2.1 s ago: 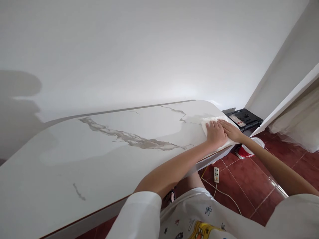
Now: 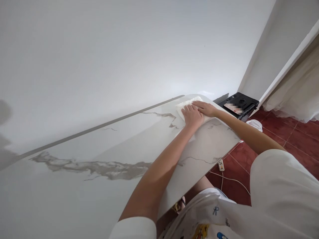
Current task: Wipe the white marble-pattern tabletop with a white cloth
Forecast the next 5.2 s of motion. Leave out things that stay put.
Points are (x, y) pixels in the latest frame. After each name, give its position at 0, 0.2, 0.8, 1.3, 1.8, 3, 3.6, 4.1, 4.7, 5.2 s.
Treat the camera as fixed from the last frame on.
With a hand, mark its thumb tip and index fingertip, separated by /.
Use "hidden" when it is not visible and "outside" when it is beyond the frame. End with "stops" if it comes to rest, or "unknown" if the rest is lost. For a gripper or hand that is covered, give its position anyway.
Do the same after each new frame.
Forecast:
white folded cloth: (192, 110) (198, 118) (214, 134) (214, 123) (190, 108) (194, 104) (212, 122) (221, 127) (206, 105) (179, 101)
left hand: (198, 112)/(194, 107) (204, 119)/(198, 113) (222, 135)/(212, 123) (221, 122)/(213, 113) (194, 105)/(190, 101) (198, 102)/(195, 98) (218, 121)/(210, 113) (227, 127)/(217, 117) (211, 103)/(207, 99) (181, 101)/(181, 98)
right hand: (195, 108)/(190, 104) (201, 115)/(195, 110) (217, 129)/(208, 121) (217, 118)/(209, 113) (192, 103)/(188, 100) (196, 100)/(192, 97) (216, 119)/(208, 113) (222, 123)/(214, 117) (209, 101)/(204, 99) (183, 99)/(180, 96)

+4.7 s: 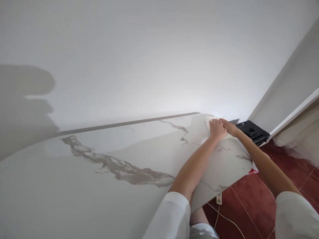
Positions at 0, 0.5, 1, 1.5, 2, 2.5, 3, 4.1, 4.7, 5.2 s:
white folded cloth: (217, 127) (194, 118) (128, 132) (59, 145) (29, 164) outside outside (52, 155) (74, 142) (70, 152)
left hand: (223, 127)/(219, 121) (196, 119)/(196, 115) (122, 135)/(129, 127) (44, 141)/(61, 136) (1, 169)/(31, 153) outside outside (38, 155)/(56, 146) (64, 140)/(75, 133) (57, 155)/(73, 147)
right hand: (221, 124)/(217, 121) (197, 117)/(195, 113) (128, 131)/(131, 125) (54, 141)/(64, 135) (10, 168)/(32, 150) outside outside (50, 153)/(62, 142) (72, 140)/(79, 131) (69, 155)/(80, 141)

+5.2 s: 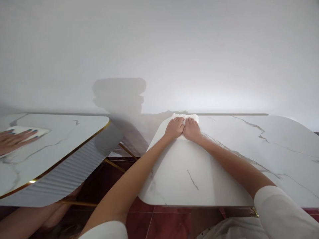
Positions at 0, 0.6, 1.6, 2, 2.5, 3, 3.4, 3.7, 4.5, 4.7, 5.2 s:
white folded cloth: (184, 124) (179, 166) (194, 134) (193, 122) (197, 119) (200, 123) (199, 138) (196, 160) (212, 145) (209, 131) (205, 118)
left hand: (181, 124)/(185, 122) (174, 161)/(178, 150) (192, 132)/(195, 128) (191, 120)/(194, 117) (195, 117)/(197, 115) (199, 122)/(201, 119) (198, 136)/(201, 132) (195, 159)/(196, 149) (212, 145)/(213, 140) (210, 129)/(211, 127) (205, 116)/(205, 114)
right hand: (186, 126)/(187, 119) (179, 163)/(181, 149) (196, 133)/(196, 126) (195, 121)/(195, 116) (198, 118)/(198, 113) (203, 123)/(203, 117) (201, 138)/(202, 129) (198, 162)/(199, 147) (215, 146)/(212, 136) (212, 130)/(210, 124) (207, 116)/(205, 112)

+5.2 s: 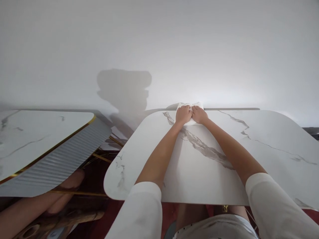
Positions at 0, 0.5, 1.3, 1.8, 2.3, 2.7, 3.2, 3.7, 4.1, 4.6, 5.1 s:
white folded cloth: (190, 113) (198, 112) (196, 136) (195, 168) (209, 150) (203, 120) (200, 113) (206, 112) (208, 122) (210, 149) (226, 166)
left hand: (189, 111)/(191, 109) (198, 109)/(199, 108) (195, 137)/(197, 131) (193, 169)/(195, 154) (207, 149)/(210, 142) (201, 118)/(204, 117) (200, 109)/(200, 109) (208, 111)/(208, 110) (208, 120)/(210, 118) (210, 150)/(211, 141) (228, 166)/(229, 152)
right hand: (192, 111)/(192, 107) (201, 110)/(200, 106) (198, 138)/(198, 128) (197, 171)/(196, 155) (210, 152)/(209, 139) (203, 121)/(202, 116) (202, 111)/(199, 109) (209, 112)/(206, 108) (211, 122)/(208, 115) (213, 152)/(210, 139) (230, 168)/(225, 151)

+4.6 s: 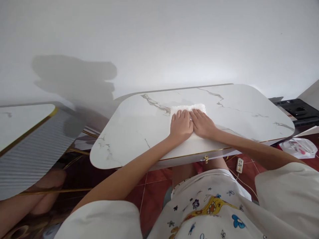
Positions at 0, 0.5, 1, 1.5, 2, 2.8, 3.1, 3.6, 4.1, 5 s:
white folded cloth: (189, 120) (204, 131) (200, 107) (187, 94) (191, 91) (197, 102) (198, 116) (202, 139) (206, 118) (202, 90)
left hand: (189, 120)/(190, 114) (205, 129)/(206, 120) (200, 105)/(201, 104) (186, 91)/(188, 91) (192, 87)/(192, 87) (197, 100)/(198, 99) (199, 115)/(199, 109) (205, 138)/(206, 126) (204, 116)/(207, 111) (202, 88)/(204, 88)
right hand: (192, 121)/(189, 112) (207, 131)/(203, 119) (201, 106)/(198, 101) (188, 93)/(186, 89) (193, 89)/(190, 87) (199, 102)/(196, 98) (201, 116)/(198, 108) (206, 141)/(200, 126) (209, 116)/(203, 110) (206, 88)/(203, 88)

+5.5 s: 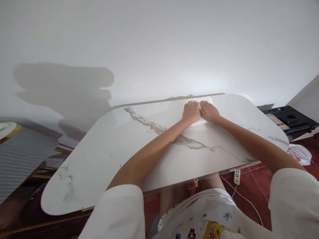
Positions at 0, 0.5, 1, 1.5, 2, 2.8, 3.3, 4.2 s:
white folded cloth: (199, 110) (198, 138) (206, 149) (201, 114) (192, 101) (201, 103) (207, 122) (226, 132)
left hand: (198, 109)/(199, 107) (198, 137)/(198, 127) (206, 148)/(206, 134) (202, 113)/(202, 110) (193, 99)/(194, 98) (203, 102)/(203, 100) (211, 122)/(209, 117) (232, 134)/(227, 121)
right hand: (200, 108)/(199, 103) (201, 137)/(199, 126) (211, 147)/(206, 134) (204, 112)/(200, 107) (196, 99)/(192, 96) (205, 101)/(202, 96) (211, 121)/(207, 114) (230, 131)/(222, 121)

